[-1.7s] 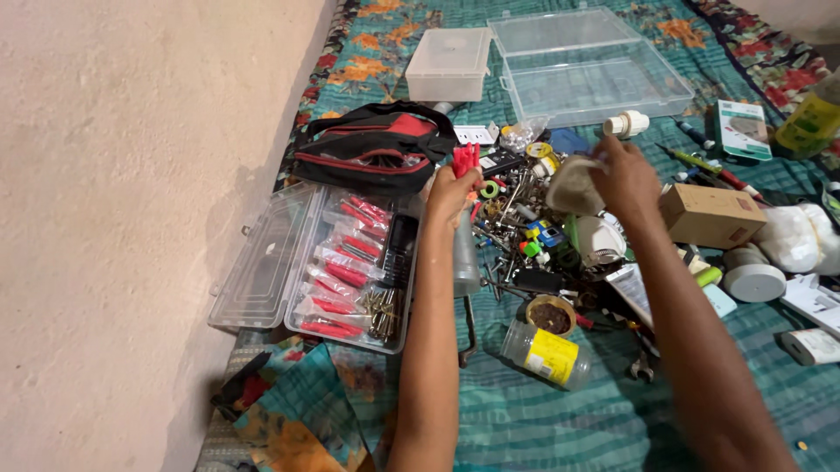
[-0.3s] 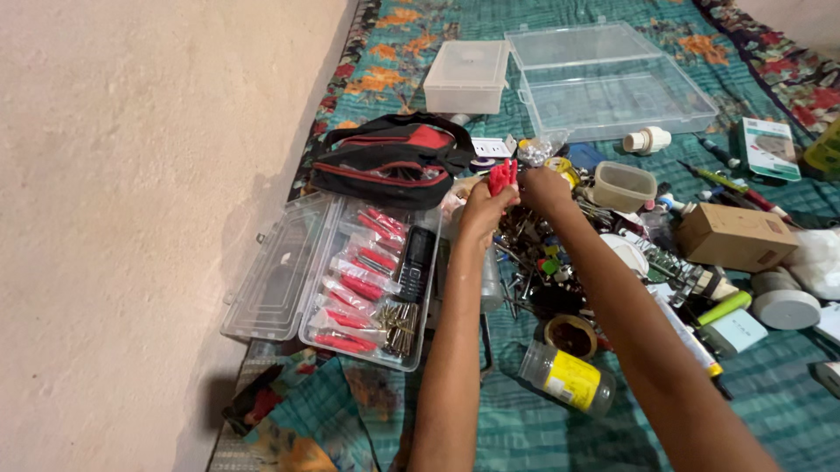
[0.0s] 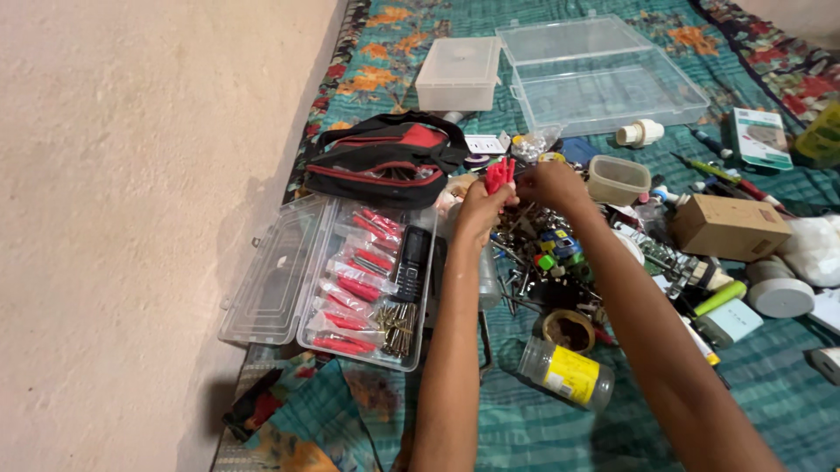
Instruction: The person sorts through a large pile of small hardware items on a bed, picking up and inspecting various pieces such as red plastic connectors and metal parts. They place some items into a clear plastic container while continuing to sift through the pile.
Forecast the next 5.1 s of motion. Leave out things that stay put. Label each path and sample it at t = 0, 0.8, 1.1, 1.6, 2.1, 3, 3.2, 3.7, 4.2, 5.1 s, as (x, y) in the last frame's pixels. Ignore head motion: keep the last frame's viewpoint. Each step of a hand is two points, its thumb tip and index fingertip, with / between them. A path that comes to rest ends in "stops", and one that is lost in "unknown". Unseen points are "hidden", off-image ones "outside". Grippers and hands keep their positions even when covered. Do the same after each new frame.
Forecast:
bunch of red plastic wall plugs: (499, 176) (571, 197) (567, 187) (564, 173) (565, 175) (569, 175) (571, 171) (575, 173) (597, 179) (606, 184)
single red wall plug: hidden (605, 189) (614, 171) (591, 166) hidden hidden hidden hidden hidden hidden
left hand: (513, 183)/(513, 182) (584, 216)/(584, 203) (585, 207)/(582, 189) (578, 187)/(573, 165) (576, 189)/(568, 162) (567, 191)/(571, 169) (566, 196)/(576, 166) (570, 203)/(543, 150) (593, 196)/(566, 179) (608, 207)/(603, 194)
right hand: (519, 193)/(524, 187) (601, 210)/(601, 204) (601, 190)/(593, 183) (588, 181)/(569, 178) (575, 202)/(581, 180) (550, 192)/(570, 134) (563, 177)/(572, 142) (568, 174)/(566, 166) (624, 164)/(610, 162) (622, 174)/(599, 170)

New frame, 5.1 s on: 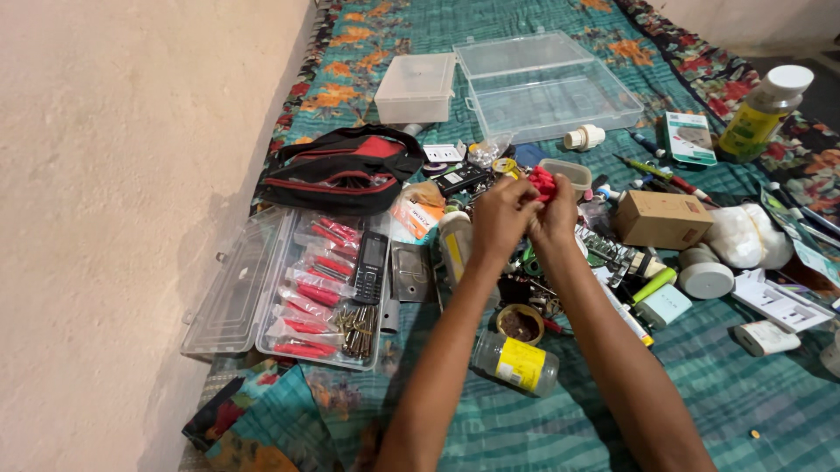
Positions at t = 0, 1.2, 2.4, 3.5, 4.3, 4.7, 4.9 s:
bunch of red plastic wall plugs: (542, 185) (535, 187) (510, 193) (559, 196) (544, 208) (540, 198) (535, 193)
single red wall plug: hidden hidden hidden hidden (531, 201) (521, 176) (526, 173)
left hand: (540, 205)/(534, 194) (525, 176)/(509, 151) (454, 170)/(484, 147) (503, 226)/(506, 231) (518, 199)/(519, 190) (507, 178)/(502, 183) (518, 182)/(511, 189)
right hand: (559, 175)/(539, 172) (547, 163)/(552, 152) (499, 175)/(511, 168) (552, 170)/(556, 169) (533, 188)/(528, 181) (542, 170)/(533, 167) (535, 173)/(529, 165)

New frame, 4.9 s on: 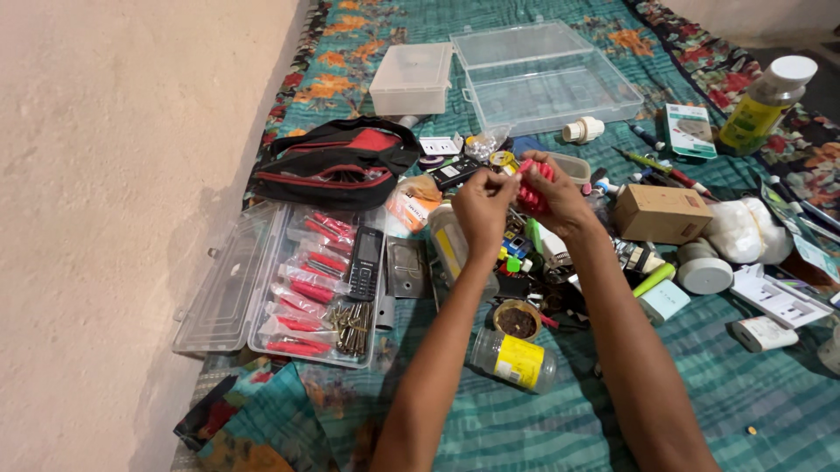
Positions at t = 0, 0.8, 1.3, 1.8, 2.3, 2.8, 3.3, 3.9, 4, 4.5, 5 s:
bunch of red plastic wall plugs: (534, 187) (638, 262) (647, 254) (649, 245) (661, 247) (660, 250) (679, 245) (663, 247) (667, 246) (676, 248) (672, 238)
open clear jar with yellow label: (513, 361) (513, 361) (513, 361) (513, 361) (513, 361) (488, 315) (519, 305) stops
white card pack of metal parts: (603, 239) (603, 239) (603, 239) (603, 239) (603, 239) (603, 239) (634, 253) (587, 342) stops
single red wall plug: hidden hidden hidden hidden hidden hidden hidden (603, 280) (603, 280) (632, 255) (670, 222)
left hand: (517, 176)/(510, 183) (551, 312)/(554, 294) (573, 261)/(574, 246) (630, 240)/(640, 222) (581, 272)/(609, 244) (483, 234)/(495, 231) (620, 253)/(622, 226) (552, 255)/(556, 246) (549, 227)/(548, 223) (589, 260)/(590, 259) (664, 234)/(656, 227)
right hand: (534, 167)/(528, 159) (621, 252)/(613, 238) (634, 239)/(631, 225) (650, 221)/(641, 214) (661, 221)/(660, 218) (657, 227)/(658, 223) (680, 220)/(679, 218) (661, 225)/(658, 222) (665, 225)/(663, 222) (672, 225)/(669, 217) (673, 217)/(666, 209)

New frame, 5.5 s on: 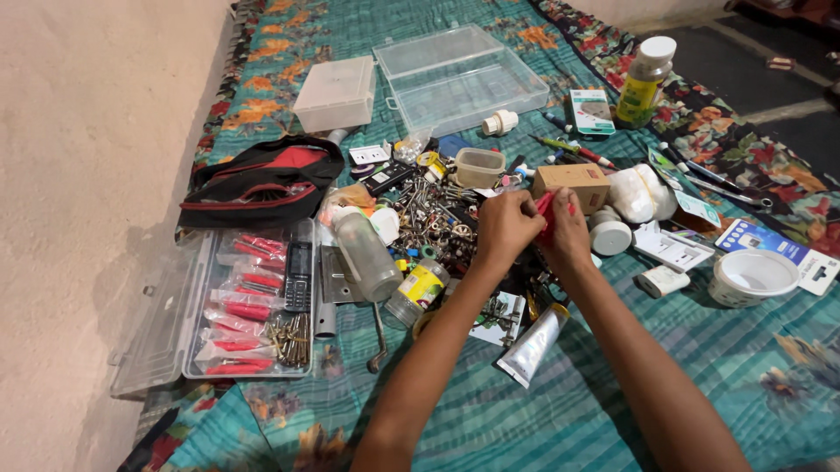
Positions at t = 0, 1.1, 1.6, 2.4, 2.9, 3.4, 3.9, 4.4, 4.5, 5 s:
bunch of red plastic wall plugs: (551, 215) (559, 216) (546, 221) (534, 217) (537, 216) (533, 180) (506, 171) (492, 172) (490, 173) (484, 177)
single red wall plug: hidden hidden (430, 223) (517, 212) (517, 219) hidden hidden hidden hidden hidden
left hand: (540, 218)/(530, 215) (435, 236)/(458, 211) (406, 206)/(418, 197) (516, 198)/(517, 193) (518, 205)/(520, 197) (421, 163)/(419, 160) (411, 207)/(414, 199) (417, 192)/(430, 182) (415, 188)/(424, 181) (426, 200)/(426, 192)
right hand: (567, 190)/(550, 192) (549, 199)/(558, 192) (534, 208)/(542, 200) (525, 205)/(524, 197) (529, 204)/(529, 193) (524, 164)/(525, 155) (497, 151)/(497, 149) (482, 153)/(481, 149) (481, 156)/(482, 151) (474, 160)/(474, 156)

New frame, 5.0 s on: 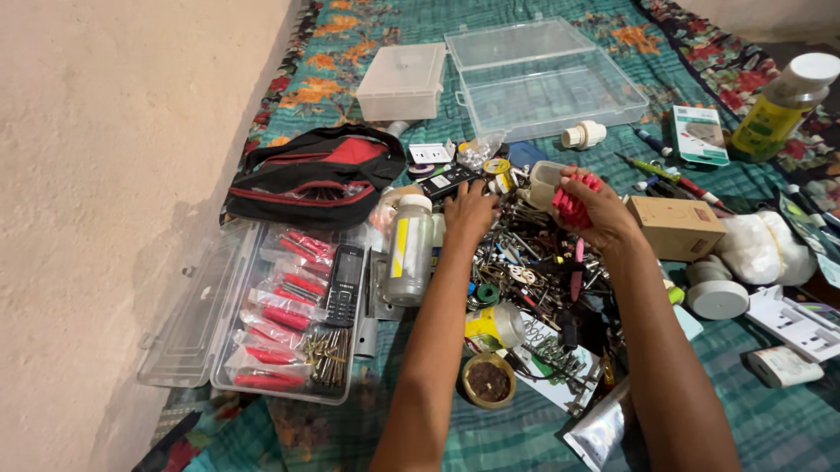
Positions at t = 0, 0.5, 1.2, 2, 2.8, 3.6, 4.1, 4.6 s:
small clear bag of white clips: (478, 151) (478, 151) (478, 151) (478, 151) (497, 151) (487, 137) (484, 132) (496, 129)
single red wall plug: hidden hidden (523, 183) (560, 192) hidden hidden hidden hidden
left hand: (496, 215)/(497, 206) (480, 189)/(478, 191) (512, 190)/(502, 186) (550, 188)/(547, 187) (487, 181)/(486, 184) (485, 173)/(477, 162) (477, 155)/(476, 156) (486, 166)/(486, 159)
right hand: (566, 179)/(566, 174) (566, 178)/(565, 173) (564, 179)/(565, 175) (566, 175)/(569, 164) (582, 178)/(585, 174) (568, 180)/(571, 175) (560, 186)/(561, 182) (559, 186)/(558, 181)

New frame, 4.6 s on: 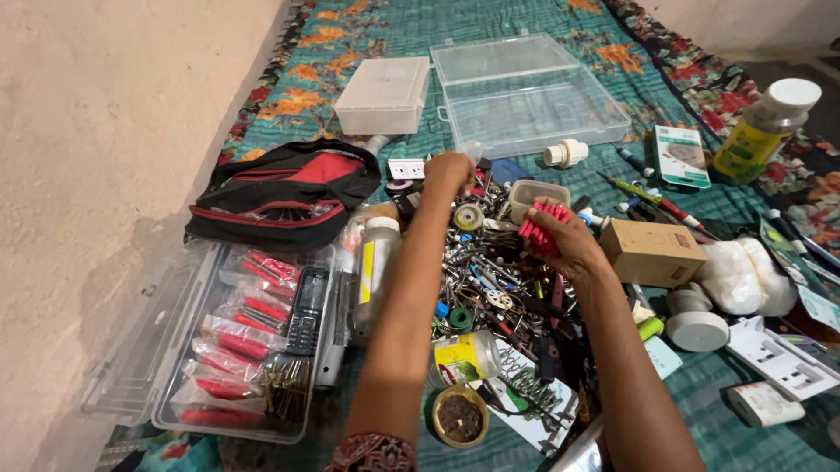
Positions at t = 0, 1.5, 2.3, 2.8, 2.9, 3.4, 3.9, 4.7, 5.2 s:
bunch of red plastic wall plugs: (543, 227) (561, 217) (558, 218) (560, 217) (560, 216) (568, 194) (624, 218) (637, 324) (631, 309)
small clear bag of white clips: (467, 152) (450, 146) (462, 153) stops
small packet of red wall plugs: (473, 180) (473, 180) hidden hidden hidden (500, 193) (554, 184) (582, 285) (596, 292)
left hand: (465, 186)/(466, 178) (452, 160)/(455, 159) (479, 169)/(492, 168) (481, 172)/(478, 171) (473, 177)/(472, 177) (481, 187)/(491, 187) (545, 197)/(553, 190) (585, 298)/(596, 280) (594, 300)/(599, 261)
right hand: (534, 210)/(534, 204) (556, 192)/(558, 186) (553, 195)/(555, 187) (554, 195)/(558, 188) (557, 196)/(560, 188) (561, 171)/(564, 163) (604, 202)/(609, 188) (614, 310)/(624, 292) (616, 303)/(622, 281)

